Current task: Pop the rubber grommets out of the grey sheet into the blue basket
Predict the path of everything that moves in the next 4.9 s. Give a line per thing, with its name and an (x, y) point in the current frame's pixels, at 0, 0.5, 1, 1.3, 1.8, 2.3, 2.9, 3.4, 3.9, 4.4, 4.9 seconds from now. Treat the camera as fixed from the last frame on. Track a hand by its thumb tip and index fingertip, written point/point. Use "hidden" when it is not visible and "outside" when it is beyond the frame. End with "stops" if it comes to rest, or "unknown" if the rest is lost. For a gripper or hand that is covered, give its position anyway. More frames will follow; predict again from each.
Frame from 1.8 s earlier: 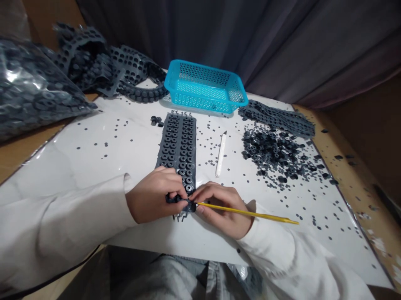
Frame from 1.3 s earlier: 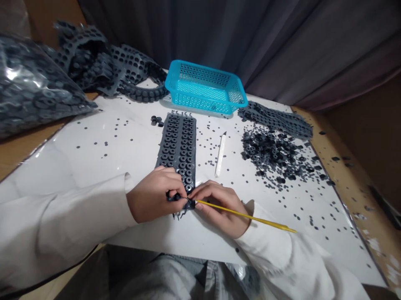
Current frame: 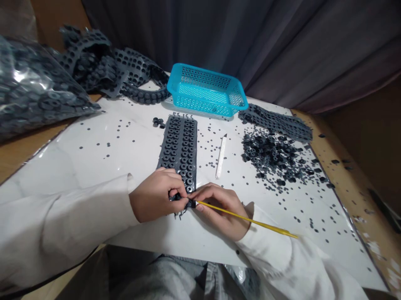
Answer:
yellow craft knife: (246, 219) (245, 222) (243, 230) (243, 225) (266, 204) (264, 196) (234, 183) (238, 172) stops
white craft knife: (222, 156) (222, 156) (222, 156) (222, 156) (222, 156) (222, 156) (222, 156) (223, 174) (270, 194) (248, 179) (233, 170)
left hand: (184, 197)/(181, 203) (183, 198)/(181, 203) (183, 198)/(181, 205) (184, 200)/(180, 206) (181, 209)/(181, 203) (185, 204)/(184, 202) (158, 139)/(163, 136) (162, 147)/(161, 143) (168, 154)/(167, 152) (162, 167)/(164, 165) (159, 171)/(158, 173)
right hand: (197, 205)/(196, 205) (196, 205)/(195, 206) (198, 205)/(194, 208) (197, 202)/(194, 205) (222, 177)/(222, 177) (224, 171)/(223, 171) (243, 163)/(235, 162) (227, 163)/(221, 167) (235, 181)/(240, 185) (232, 172)/(221, 165) (216, 178)/(217, 176)

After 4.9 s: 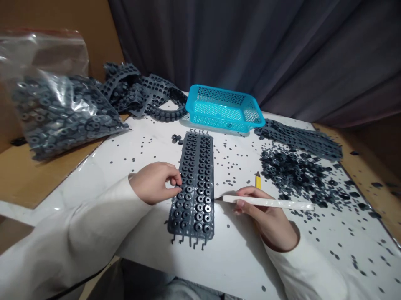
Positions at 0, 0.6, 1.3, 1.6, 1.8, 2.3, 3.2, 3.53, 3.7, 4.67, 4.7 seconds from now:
white craft knife: (266, 203) (273, 209) (228, 171) (214, 161) (212, 163) (217, 175) (231, 135) (213, 123) (208, 125) (198, 124) (198, 124)
grey rubber grommet sheet: (195, 182) (195, 182) (195, 182) (194, 181) (194, 181) (193, 181) (192, 175) (192, 176) (193, 174) stops
left hand: (179, 188)/(178, 189) (187, 177)/(190, 174) (189, 175)/(191, 175) (188, 173)/(189, 176) (188, 173)/(189, 176) (188, 173)/(189, 177) (183, 151)/(185, 150) (186, 152)/(187, 152) stops
right hand: (237, 199)/(237, 197) (236, 200)/(228, 193) (200, 179)/(200, 178) (200, 179)/(199, 178) (200, 180)/(198, 180) (200, 184)/(196, 184) (224, 165)/(224, 164) (198, 151)/(199, 151) (195, 151)/(196, 151) (195, 154)/(194, 153) (195, 154)/(194, 154)

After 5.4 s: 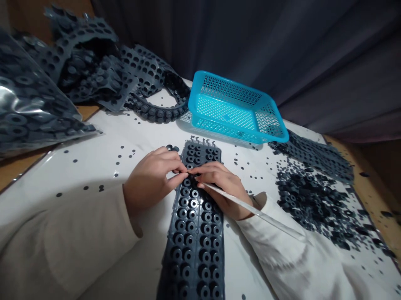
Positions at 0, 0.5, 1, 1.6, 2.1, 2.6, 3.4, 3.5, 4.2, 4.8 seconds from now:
yellow craft knife: (293, 255) (293, 255) (293, 255) (293, 255) (293, 255) (293, 255) (293, 255) (293, 255) outside (304, 243)
white craft knife: (251, 209) (265, 185) (263, 185) (265, 182) (265, 185) (266, 196) (257, 203) (247, 206) (262, 210) (262, 210)
left hand: (186, 172)/(185, 175) (186, 172)/(185, 174) (186, 174)/(190, 172) (194, 175)/(194, 174) (194, 173)/(193, 175) (194, 173)/(192, 175) (192, 174)/(193, 171) (192, 174)/(193, 171) (188, 154)/(187, 150) (188, 152)/(192, 153)
right hand: (199, 185)/(197, 187) (214, 173)/(213, 172) (210, 181)/(209, 181) (212, 180)/(211, 180) (210, 180)/(209, 180) (208, 182)/(205, 182) (236, 172)/(231, 172) (242, 174)/(238, 174) (278, 229)/(268, 236) (274, 208)/(265, 211)

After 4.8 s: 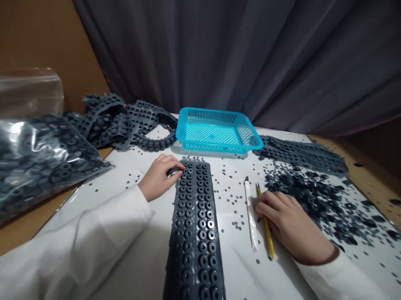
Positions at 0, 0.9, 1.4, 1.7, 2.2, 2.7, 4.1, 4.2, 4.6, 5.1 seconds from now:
yellow craft knife: (266, 225) (294, 231) (314, 294) outside outside outside outside outside outside outside
grey rubber grommet sheet: (195, 225) (195, 225) (195, 225) (191, 221) (191, 223) (193, 226) (201, 235) (202, 236) (207, 248) (207, 248)
left hand: (180, 170)/(184, 170) (181, 169)/(184, 171) (200, 210)/(199, 207) outside outside outside (210, 286)/(209, 291) (208, 282)/(207, 284) (212, 285)/(211, 268) (220, 277)/(217, 262)
right hand: (263, 209)/(258, 214) (288, 227)/(287, 241) (280, 255)/(283, 284) (277, 291)/outside outside outside outside outside outside outside

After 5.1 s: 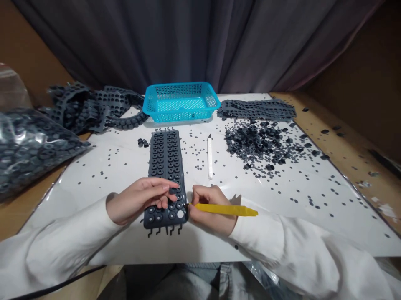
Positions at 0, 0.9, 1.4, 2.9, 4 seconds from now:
yellow craft knife: (223, 209) (222, 207) (222, 208) (224, 201) (217, 198)
left hand: (173, 187)/(177, 186) (170, 188)/(173, 190) (180, 203)/(178, 212) (174, 185)/(179, 184) (174, 148)/(183, 152)
right hand: (193, 209)/(201, 209) (192, 209)/(201, 208) (192, 209)/(199, 208) (190, 199)/(198, 199) (190, 200)/(197, 199)

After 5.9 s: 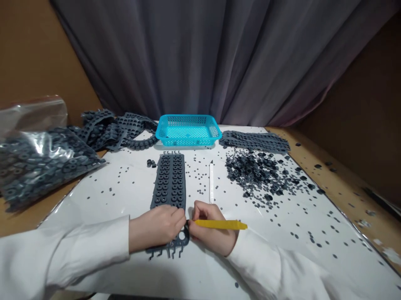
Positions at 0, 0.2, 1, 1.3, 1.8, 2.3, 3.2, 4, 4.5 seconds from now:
yellow craft knife: (218, 224) (219, 225) (215, 214) (215, 211) stops
left hand: (178, 220)/(177, 227) (179, 204)/(178, 212) (176, 192)/(173, 203) (176, 186)/(171, 207) (180, 210)/(183, 208) (179, 209)/(179, 214) (180, 206)/(186, 202) (180, 203)/(179, 208) (175, 187)/(176, 189)
right hand: (191, 226)/(199, 223) (191, 226)/(199, 224) (191, 218)/(198, 217) (191, 216)/(198, 213) (190, 217)/(198, 214) (191, 218)/(198, 215) (190, 209)/(196, 209) stops

